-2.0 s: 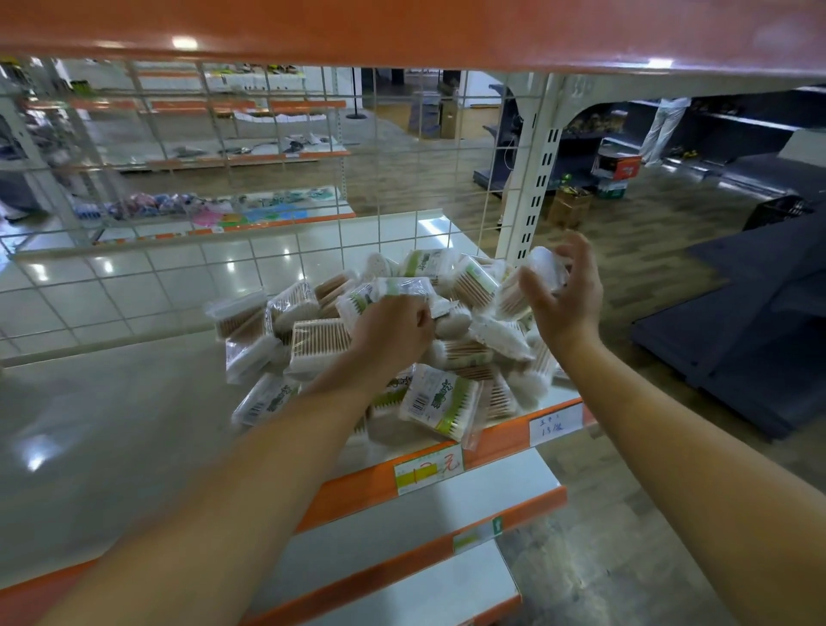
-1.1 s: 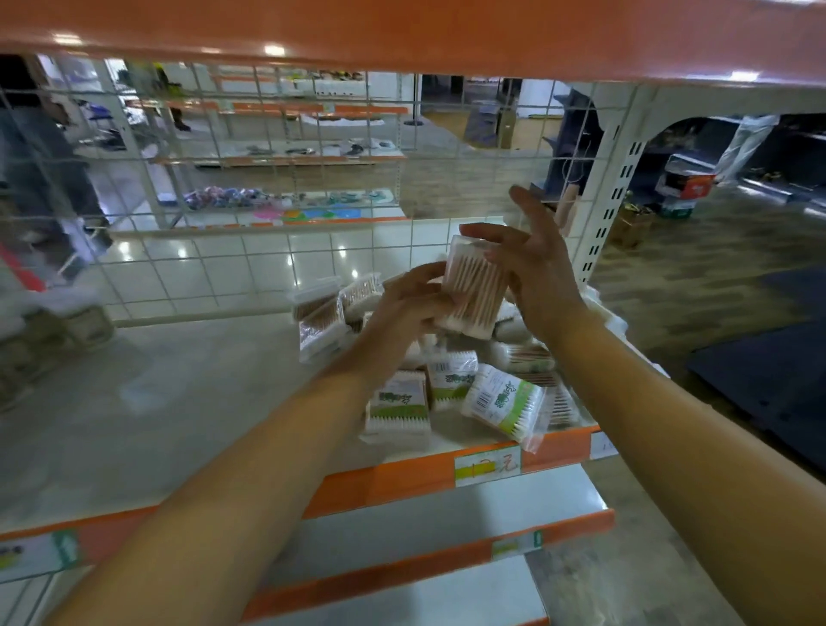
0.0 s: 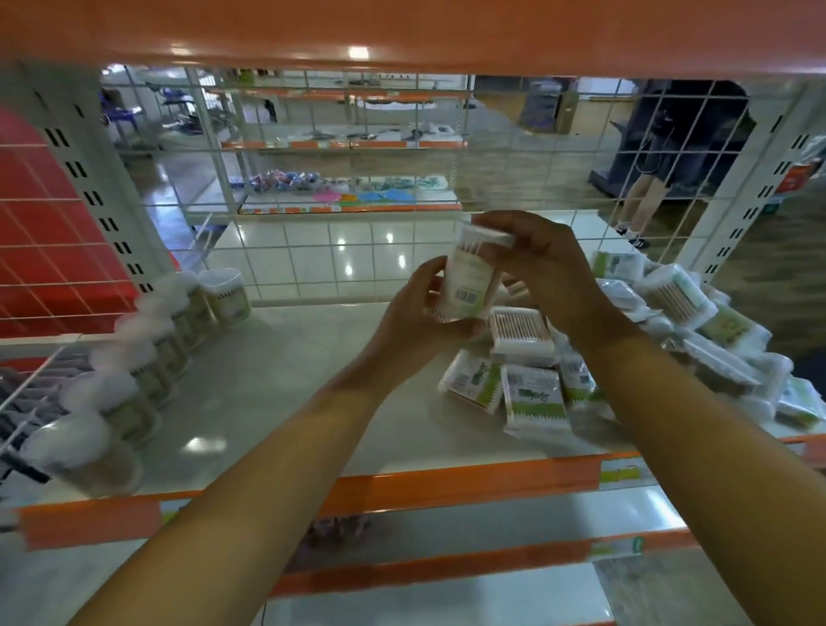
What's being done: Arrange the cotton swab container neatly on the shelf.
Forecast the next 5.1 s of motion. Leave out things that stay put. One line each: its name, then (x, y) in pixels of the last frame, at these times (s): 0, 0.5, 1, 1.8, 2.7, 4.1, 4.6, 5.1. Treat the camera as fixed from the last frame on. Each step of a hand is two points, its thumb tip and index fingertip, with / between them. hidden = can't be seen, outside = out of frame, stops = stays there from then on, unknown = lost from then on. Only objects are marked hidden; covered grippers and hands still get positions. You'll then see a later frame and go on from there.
clear round cotton swab container: (471, 271) (405, 293) (329, 311) (229, 318) (220, 315) hidden hidden hidden
clear round cotton swab container: (734, 333) (734, 333) (734, 333) (734, 333) (734, 333) (734, 333) (734, 333) (747, 313)
left hand: (487, 323)/(460, 261) (419, 332)/(380, 277) (261, 324)/(258, 303) (123, 301)/(134, 292) (147, 299)/(156, 284) (585, 265)/(576, 262) (697, 262)/(686, 262) (727, 275)/(712, 281)
right hand: (484, 246)/(480, 203) (402, 267)/(422, 232) (308, 305)/(328, 269) (211, 328)/(227, 293) (204, 314)/(222, 273) (605, 271)/(597, 250) (742, 270)/(737, 248) (738, 319)/(749, 305)

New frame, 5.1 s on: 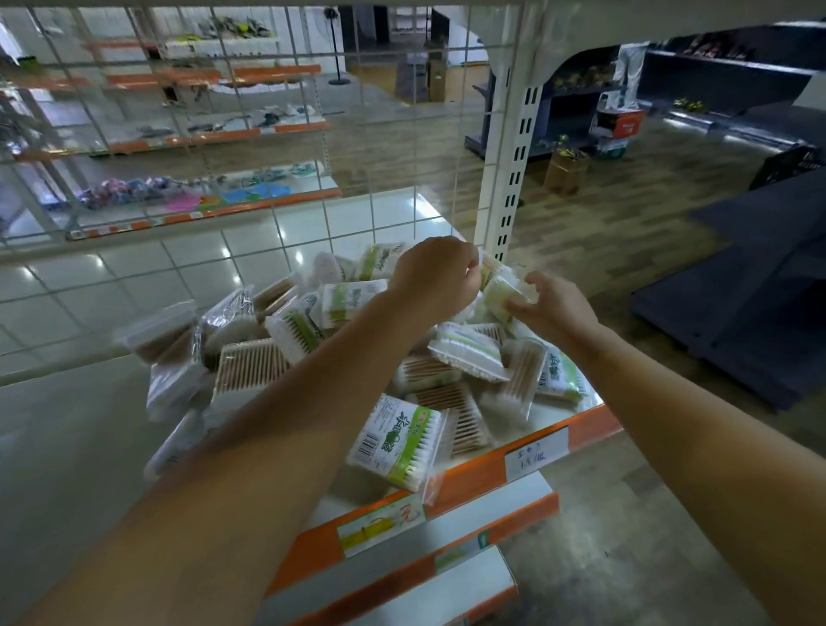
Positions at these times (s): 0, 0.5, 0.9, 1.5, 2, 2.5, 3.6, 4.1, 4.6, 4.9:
clear round cotton swab container: (506, 294) (510, 304) (522, 298) (497, 243) (335, 267) (111, 327) outside outside outside outside
left hand: (470, 259)/(465, 266) (469, 270)/(467, 276) (469, 274)/(468, 280) (450, 277)/(443, 235) (371, 294)/(313, 230) (163, 347)/(131, 320) outside outside outside outside
right hand: (507, 299)/(520, 279) (503, 329)/(522, 298) (520, 302)/(540, 275) (489, 211)/(524, 188) (319, 211)/(360, 160) (54, 295)/(113, 235) outside outside outside outside

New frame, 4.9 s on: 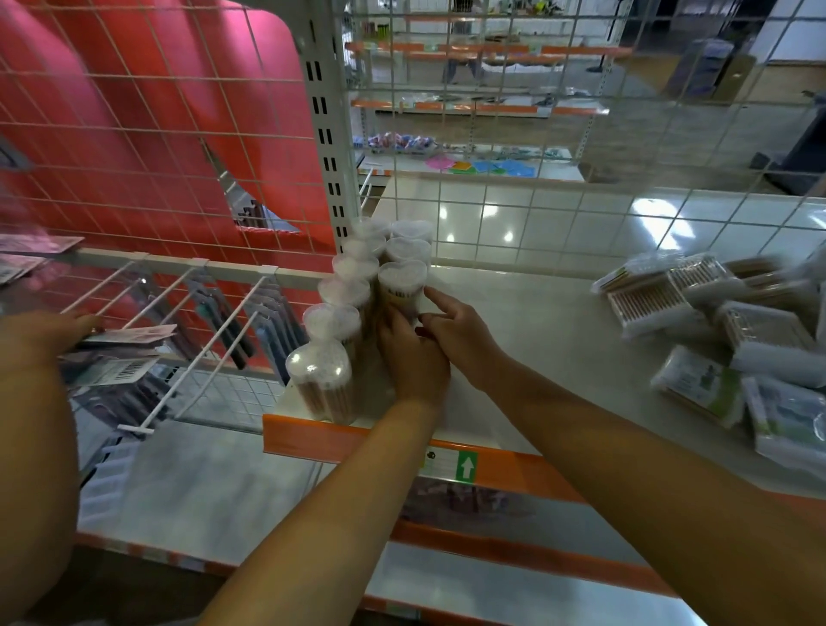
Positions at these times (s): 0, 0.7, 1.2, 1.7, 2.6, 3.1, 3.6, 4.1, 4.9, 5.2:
left hand: (415, 319)/(391, 298) (426, 336)/(402, 300) (492, 339)/(489, 302) (642, 332)/(627, 278) outside outside outside outside outside outside
right hand: (423, 319)/(420, 281) (435, 320)/(435, 293) (512, 311)/(503, 284) (659, 298)/(644, 273) outside outside outside outside outside outside

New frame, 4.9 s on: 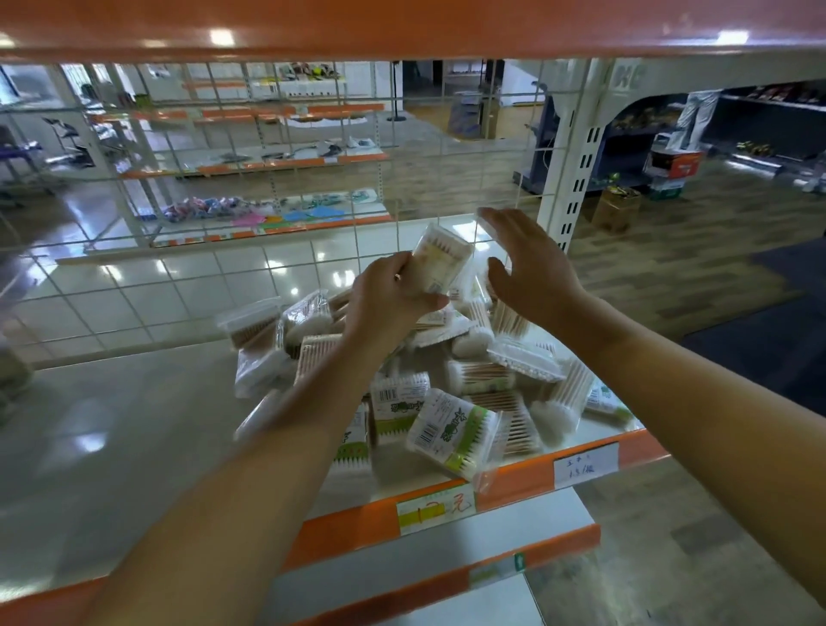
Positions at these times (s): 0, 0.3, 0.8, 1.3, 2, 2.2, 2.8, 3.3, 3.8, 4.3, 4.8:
clear round cotton swab container: (436, 261) (355, 260) (195, 296) (30, 378) outside outside outside outside outside stops
left hand: (449, 292)/(425, 264) (374, 289)/(333, 252) (219, 325)/(179, 290) (67, 402)/(13, 377) outside outside unknown
right hand: (493, 256)/(481, 205) (451, 268)/(440, 224) (339, 295)/(326, 252) (235, 347)/(223, 306) (73, 430)/(55, 383) (22, 469)/(13, 421) outside outside outside outside (68, 436)/(65, 387)

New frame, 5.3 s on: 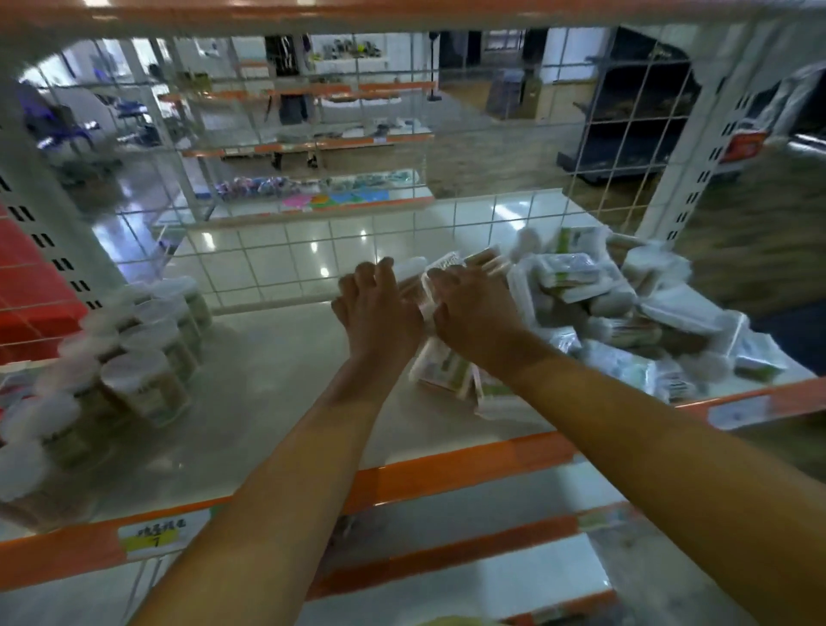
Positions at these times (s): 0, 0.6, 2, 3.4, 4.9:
clear round cotton swab container: (649, 271) hidden (646, 267) (355, 330) (226, 442)
left hand: (402, 305)/(386, 257) (557, 263)/(558, 218) (634, 265)/(627, 242) (318, 372)/(316, 309) (205, 459)/(212, 400)
right hand: (443, 298)/(434, 277) (610, 259)/(595, 238) (657, 268)/(663, 243) (346, 342)/(355, 280) (188, 456)/(195, 350)

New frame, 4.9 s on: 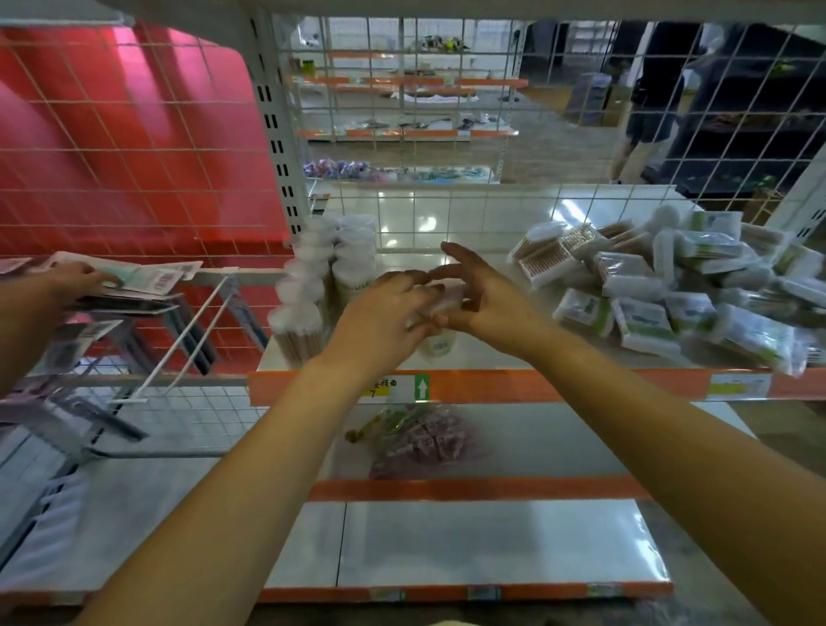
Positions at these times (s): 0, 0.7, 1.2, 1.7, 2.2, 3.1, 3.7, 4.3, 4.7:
clear round cotton swab container: (439, 320) (363, 318) (361, 318) (361, 316) (348, 309) (348, 309) hidden hidden hidden
clear round cotton swab container: (663, 219) (663, 219) (663, 219) (663, 219) (663, 219) (663, 219) (668, 220) (673, 220) (683, 213)
left hand: (435, 323)/(440, 284) (356, 303)/(354, 287) (353, 308)/(351, 284) (359, 297)/(351, 279) (483, 302)/(479, 270) (646, 271)/(644, 248) (694, 215)/(681, 202) (681, 226)/(654, 204) (683, 212)/(666, 195)
right hand: (429, 316)/(436, 245) (435, 328)/(434, 280) (436, 328)/(432, 281) (433, 327)/(429, 282) (479, 299)/(481, 259) (674, 257)/(659, 239) (759, 238)/(745, 219) (732, 220)/(717, 206) (724, 216)/(710, 200)

